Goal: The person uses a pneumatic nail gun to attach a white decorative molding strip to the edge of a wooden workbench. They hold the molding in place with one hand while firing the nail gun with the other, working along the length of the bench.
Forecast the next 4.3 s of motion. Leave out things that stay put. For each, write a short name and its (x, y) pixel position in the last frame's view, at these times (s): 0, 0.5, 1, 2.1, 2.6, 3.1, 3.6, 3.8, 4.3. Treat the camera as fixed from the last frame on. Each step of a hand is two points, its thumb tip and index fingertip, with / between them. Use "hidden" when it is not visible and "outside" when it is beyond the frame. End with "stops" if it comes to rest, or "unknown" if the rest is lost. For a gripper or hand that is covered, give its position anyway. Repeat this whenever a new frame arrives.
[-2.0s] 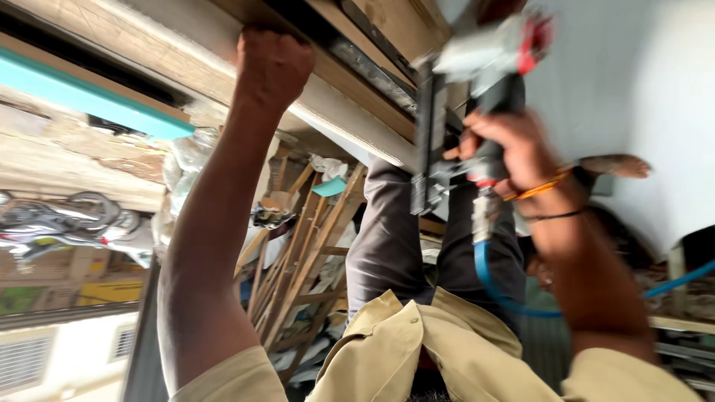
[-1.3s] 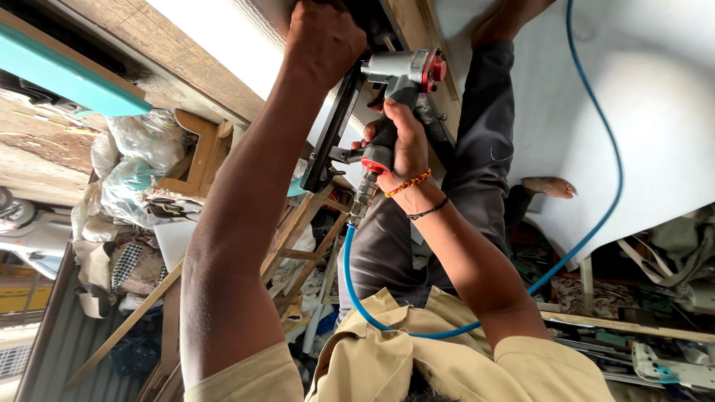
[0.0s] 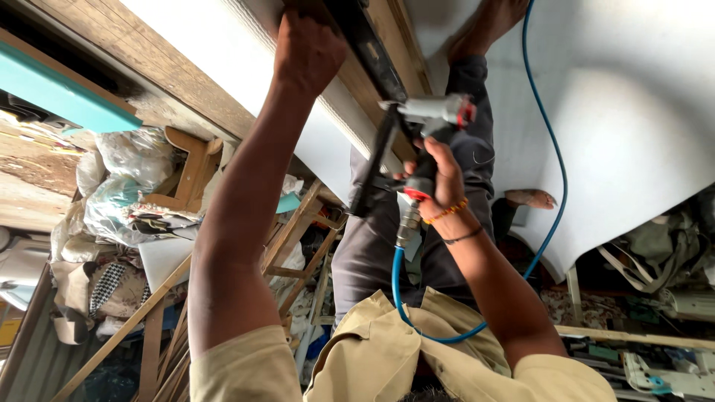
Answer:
pneumatic nail gun with blue hose: (420, 143) (517, 87) (510, 100) (465, 124) (450, 137) (450, 134) (396, 112) (376, 94) (357, 90)
white textured molding strip: (307, 89) (298, 76) (301, 87) (299, 92) (313, 88) (307, 87) (314, 82) (299, 82) (263, 13)
left hand: (322, 40)/(322, 47) (291, 58)/(302, 58) (235, 52)/(231, 20) (288, 35)/(287, 50) (296, 42)/(295, 39) (279, 34)/(280, 34) (304, 97)/(304, 45) (294, 104)/(311, 47) (311, 68)/(314, 54)
right hand: (433, 141)/(426, 141) (518, 96)/(516, 95) (513, 103)/(509, 101) (464, 139)/(457, 131) (444, 152)/(444, 141) (445, 148)/(441, 139) (408, 114)/(392, 127) (390, 87)/(374, 101) (372, 77)/(356, 89)

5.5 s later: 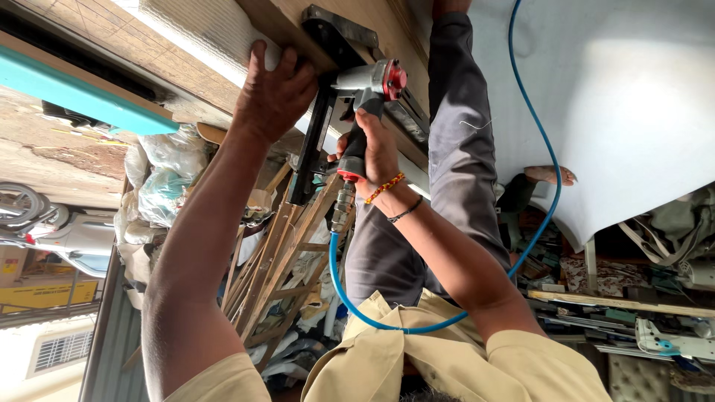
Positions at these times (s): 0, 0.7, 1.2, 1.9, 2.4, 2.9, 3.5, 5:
pneumatic nail gun with blue hose: (355, 112) (349, 112) (339, 103) (323, 89) (313, 79) (359, 122) (350, 115) (271, 43)
white textured molding strip: (246, 50) (229, 43) (222, 36) (208, 19) (208, 15) (224, 37) (243, 61) (221, 62)
left hand: (302, 94)/(309, 79) (289, 82)/(293, 69) (285, 74)/(284, 67) (266, 54)/(264, 40) (259, 48)/(263, 36) unknown
right hand: (363, 110)/(349, 119) (355, 109)/(341, 118) (345, 99)/(329, 107) (330, 86)/(316, 95) (316, 77)/(303, 89) (363, 123)/(356, 130) (354, 120)/(349, 123) (282, 22)/(271, 44)

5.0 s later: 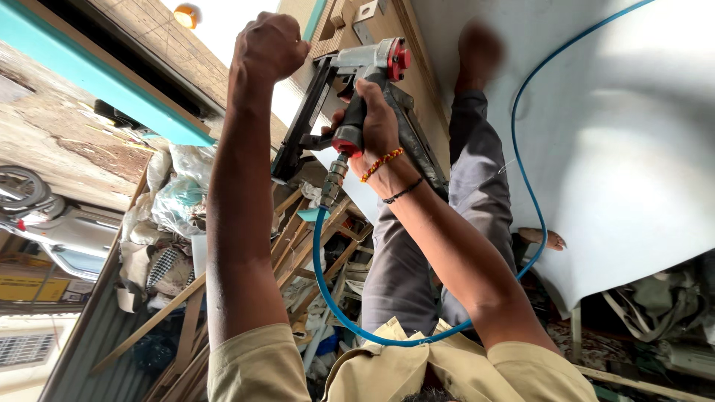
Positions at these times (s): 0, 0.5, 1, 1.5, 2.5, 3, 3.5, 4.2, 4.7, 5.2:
pneumatic nail gun with blue hose: (349, 94) (389, 133) (402, 135) (502, 185) (559, 291) (564, 281) (540, 286) (529, 275) hidden hidden
white textured molding strip: (293, 98) (314, 94) (323, 100) (343, 129) (399, 182) (395, 197) (409, 208) (433, 226) (426, 234) (429, 228)
left hand: (308, 43)/(290, 43) (306, 34)/(290, 31) (314, 83)/(247, 64) (318, 137)/(335, 118) (397, 169)/(380, 143) (384, 179)/(356, 167) (414, 206)/(405, 191) (446, 234)/(436, 223) (434, 234)/(426, 226) (440, 231)/(432, 221)
right hand: (362, 82)/(346, 94) (399, 122)/(381, 131) (415, 132)/(404, 137) (522, 188)/(500, 192) (546, 304)/(558, 300) (551, 299)/(568, 292) (527, 299)/(543, 300) (520, 285)/(531, 281) unknown

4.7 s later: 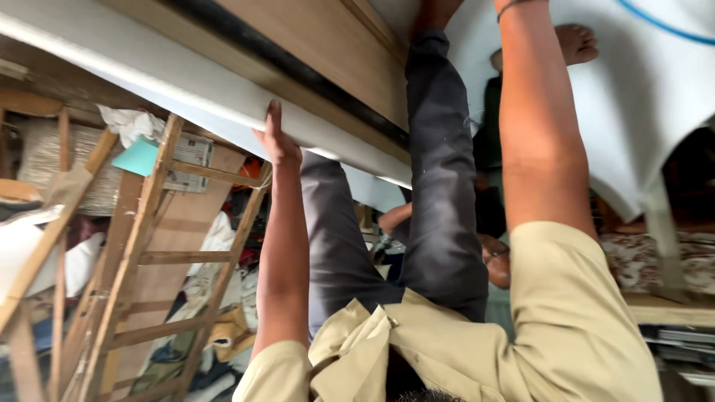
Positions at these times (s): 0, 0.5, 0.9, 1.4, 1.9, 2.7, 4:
white textured molding strip: (251, 106) (241, 86) (282, 101) (321, 133) (361, 157) (385, 172) (376, 167)
left hand: (276, 106)/(264, 97) (277, 89)/(263, 76) (262, 64)/(268, 50) (251, 72)/(268, 44) (232, 85)/(247, 42) (299, 126)/(299, 90) (345, 140)/(340, 126)

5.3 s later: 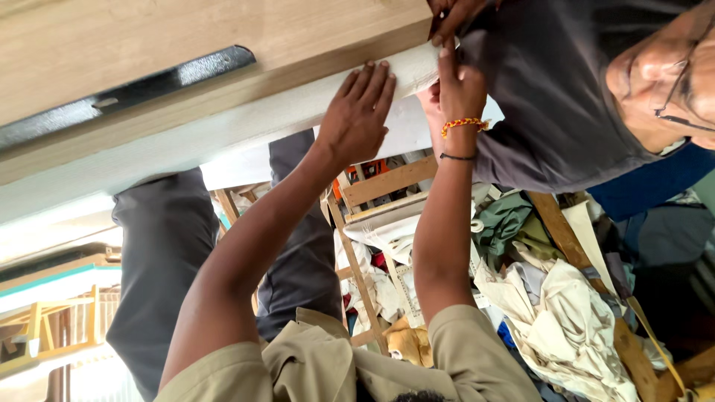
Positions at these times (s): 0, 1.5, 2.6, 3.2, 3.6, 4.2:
white textured molding strip: (235, 132) (241, 130) (255, 128) stops
left hand: (384, 129)/(388, 73) (422, 121)/(416, 58) (412, 91)/(411, 71) (406, 74)/(404, 60) (403, 79)/(397, 61) (414, 82)/(406, 69)
right hand: (443, 51)/(436, 85) (437, 35)/(439, 28) (463, 59)/(457, 56) (461, 50)/(467, 48) (452, 43)/(461, 47) (453, 42)/(467, 48)

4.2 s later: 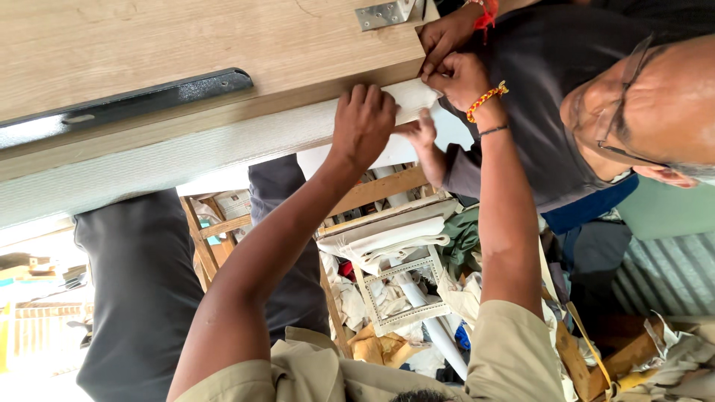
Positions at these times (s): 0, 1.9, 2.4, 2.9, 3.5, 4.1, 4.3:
pneumatic nail gun with blue hose: hidden hidden hidden outside (414, 91) (463, 110) (464, 100)
white textured molding strip: (229, 143) outside (25, 208) (87, 187) (199, 164) (241, 159) (244, 160)
left hand: (389, 112)/(382, 99) (53, 181)/(53, 180) (112, 169)/(115, 171) (107, 171)/(104, 172) (285, 130)/(284, 132) (355, 111)/(340, 116) (350, 108)/(338, 112)

